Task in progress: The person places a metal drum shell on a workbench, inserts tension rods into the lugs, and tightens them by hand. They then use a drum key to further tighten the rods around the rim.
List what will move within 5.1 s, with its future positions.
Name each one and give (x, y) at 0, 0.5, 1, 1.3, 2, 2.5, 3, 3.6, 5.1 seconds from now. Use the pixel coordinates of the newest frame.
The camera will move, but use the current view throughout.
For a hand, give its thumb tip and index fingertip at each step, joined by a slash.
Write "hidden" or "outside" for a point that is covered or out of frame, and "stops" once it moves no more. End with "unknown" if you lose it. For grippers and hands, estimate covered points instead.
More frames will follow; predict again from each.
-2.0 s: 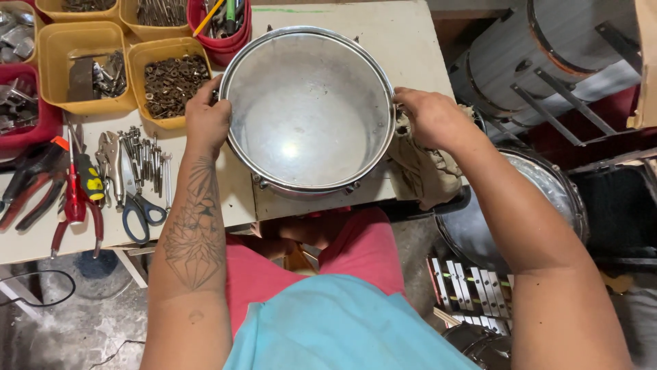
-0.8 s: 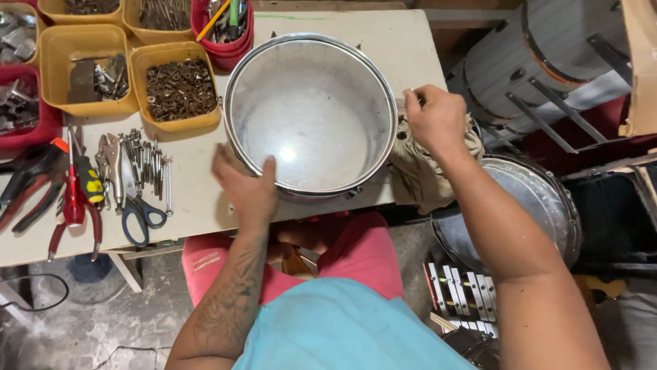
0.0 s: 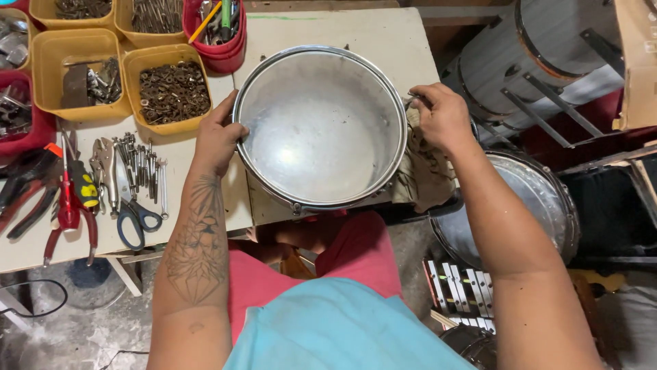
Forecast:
small metal drum key: (413, 99) (411, 103) (412, 106) (403, 107) (408, 119) (406, 130) (405, 127) (405, 138) (433, 140)
left hand: (244, 131)/(236, 91) (244, 132)/(236, 91) (242, 118)/(236, 82) (232, 107)/(230, 81) (243, 82)/(241, 73) (243, 79)/(244, 72) (242, 79)/(242, 72) (243, 79)/(243, 72) (201, 118)/(189, 107)
right hand: (414, 100)/(411, 91) (422, 99)/(407, 97) (410, 109)/(410, 97) (399, 101)/(419, 114) (422, 145)/(408, 122) (397, 128)/(436, 144) (433, 141)/(401, 131) (396, 141)/(429, 143) (423, 153)/(437, 122)

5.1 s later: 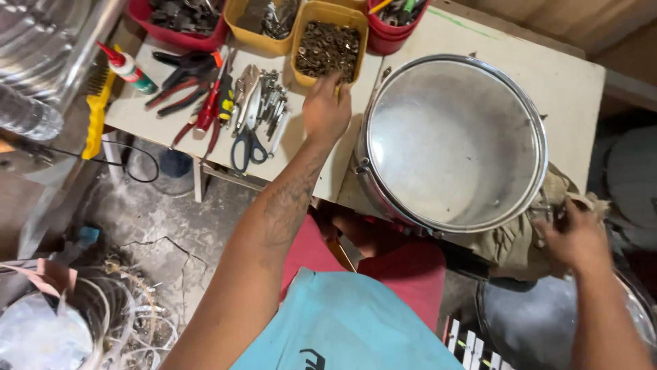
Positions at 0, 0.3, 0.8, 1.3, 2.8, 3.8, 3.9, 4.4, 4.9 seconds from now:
slim steel wrench: (280, 132) (278, 118) (283, 125) hidden (563, 237) (537, 166) (548, 177) (564, 214) (544, 229)
left hand: (347, 86)/(341, 71) (283, 121)/(276, 127) (280, 149)/(271, 148) (390, 209)/(400, 204) (448, 241)/(443, 226) (449, 231)/(438, 227) (453, 236)/(439, 228) (450, 237)/(443, 222) (451, 233)/(447, 222)
right hand: (534, 221)/(568, 197) (533, 223)/(547, 215) (508, 252)/(539, 241) (499, 262)/(511, 234) (578, 266)/(601, 255) (515, 137)/(519, 135) (558, 128)/(554, 128) (618, 226)/(612, 218) (543, 253)/(535, 250)

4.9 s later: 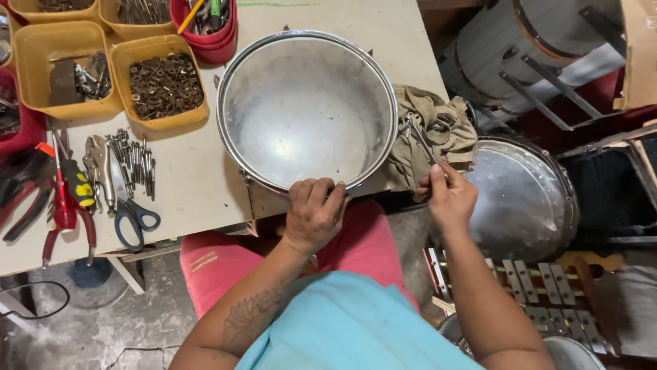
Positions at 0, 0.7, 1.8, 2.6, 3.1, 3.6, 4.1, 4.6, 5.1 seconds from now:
metal drum shell: (307, 114) (296, 107) (293, 97) (295, 94) (292, 98) (297, 94) stops
slim steel wrench: (424, 145) (430, 109) (390, 94) (379, 123) (396, 97) (407, 132) (368, 95) (417, 115) (406, 144)
left hand: (349, 193)/(342, 186) (309, 178)/(293, 185) (345, 175)/(346, 167) (335, 164)/(326, 172) (327, 169)/(316, 182) stops
right hand: (432, 166)/(427, 166) (418, 117)/(423, 113) (386, 97)/(386, 91) (359, 152)/(358, 143) (398, 56)/(394, 49) (419, 173)/(416, 153) (334, 79)/(334, 65) (451, 98)/(441, 89) (402, 166)/(414, 158)

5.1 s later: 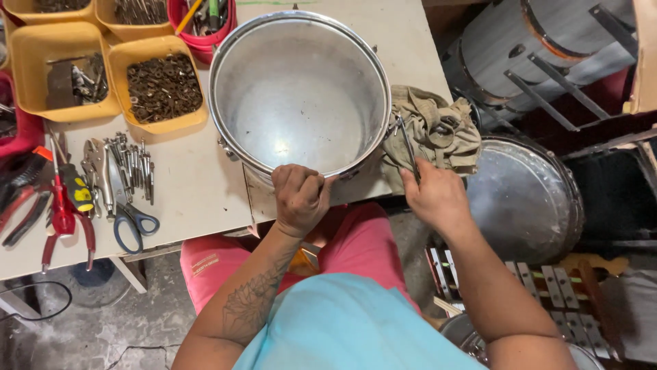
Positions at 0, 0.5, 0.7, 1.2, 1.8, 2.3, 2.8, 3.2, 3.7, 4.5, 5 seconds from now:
metal drum shell: (300, 98) (297, 101) (306, 104) (308, 107) (306, 106) (310, 109) (321, 105) (322, 106) (306, 104) stops
slim steel wrench: (409, 147) (425, 108) (432, 94) (406, 114) (406, 110) (407, 111) (436, 123) (432, 140) (405, 160) (332, 139) (404, 131)
left hand: (332, 175)/(320, 186) (316, 171)/(297, 191) (280, 154)/(264, 179) (264, 132)/(244, 162) (260, 127)/(254, 155) (282, 153)/(264, 158) (318, 188)/(277, 166) (319, 187)/(279, 166) (346, 190)/(331, 183) (337, 188)/(313, 184) (339, 185)/(315, 179)
right hand: (404, 170)/(417, 161) (417, 112)/(416, 103) (426, 97)/(420, 90) (401, 116)/(396, 108) (401, 118)/(394, 100) (399, 117)/(389, 97) (447, 140)/(447, 113) (438, 185)/(426, 177) (412, 208)/(398, 201) (329, 161)/(323, 146) (420, 101)/(415, 90)

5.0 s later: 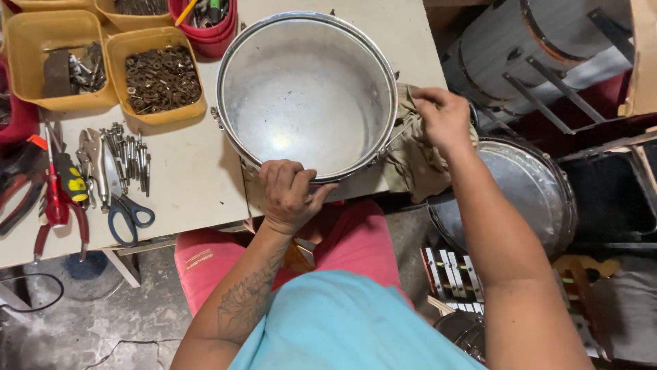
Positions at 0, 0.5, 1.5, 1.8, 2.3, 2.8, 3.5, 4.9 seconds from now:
metal drum shell: (307, 100) (304, 96) (304, 95) (312, 101) (316, 100) (315, 96) (311, 87) (312, 86)
slim steel wrench: (401, 131) (409, 152) (425, 119) (426, 117) (414, 132) (412, 139) (413, 145) (409, 123)
left hand: (336, 182)/(311, 177) (337, 177)/(315, 172) (312, 164)/(288, 172) (262, 131)/(256, 141) (331, 181)/(329, 164) (324, 175)/(323, 158) (325, 164)/(314, 155) (339, 161)/(312, 164)
right hand: (418, 101)/(413, 89) (434, 167)/(430, 158) (414, 126)/(412, 120) (415, 124)/(414, 119) (409, 138)/(409, 123) (398, 146)/(399, 123) (424, 183)/(423, 163) (440, 96)/(438, 97)

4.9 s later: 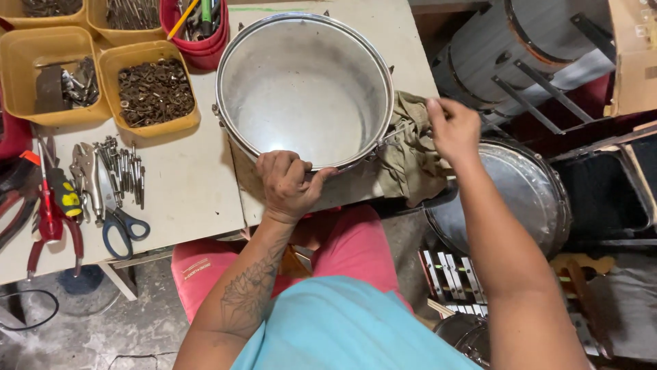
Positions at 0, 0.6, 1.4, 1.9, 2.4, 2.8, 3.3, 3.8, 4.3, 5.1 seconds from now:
metal drum shell: (305, 95) (304, 94) (305, 95) (316, 92) (305, 80) (306, 81) (307, 87) (303, 98) (304, 97) (313, 97)
slim steel wrench: (401, 128) (392, 164) (367, 196) (354, 159) (406, 106) (386, 129) (369, 129) (351, 151) (337, 127) (412, 125)
left hand: (333, 168)/(306, 172) (333, 167)/(307, 171) (310, 155)/(288, 168) (275, 118)/(259, 123) (321, 158)/(317, 153) (329, 164)/(320, 156) (325, 161)/(312, 166) (312, 166)/(297, 178) (346, 181)/(322, 169) (343, 177)/(320, 171)
right hand: (431, 101)/(429, 102) (383, 209)/(379, 193) (374, 172)/(368, 169) (378, 151)/(361, 143) (396, 110)/(393, 99) (396, 113)/(389, 110) (385, 127)/(382, 119) (355, 154)/(361, 137) (332, 136)/(338, 124) (426, 98)/(422, 94)

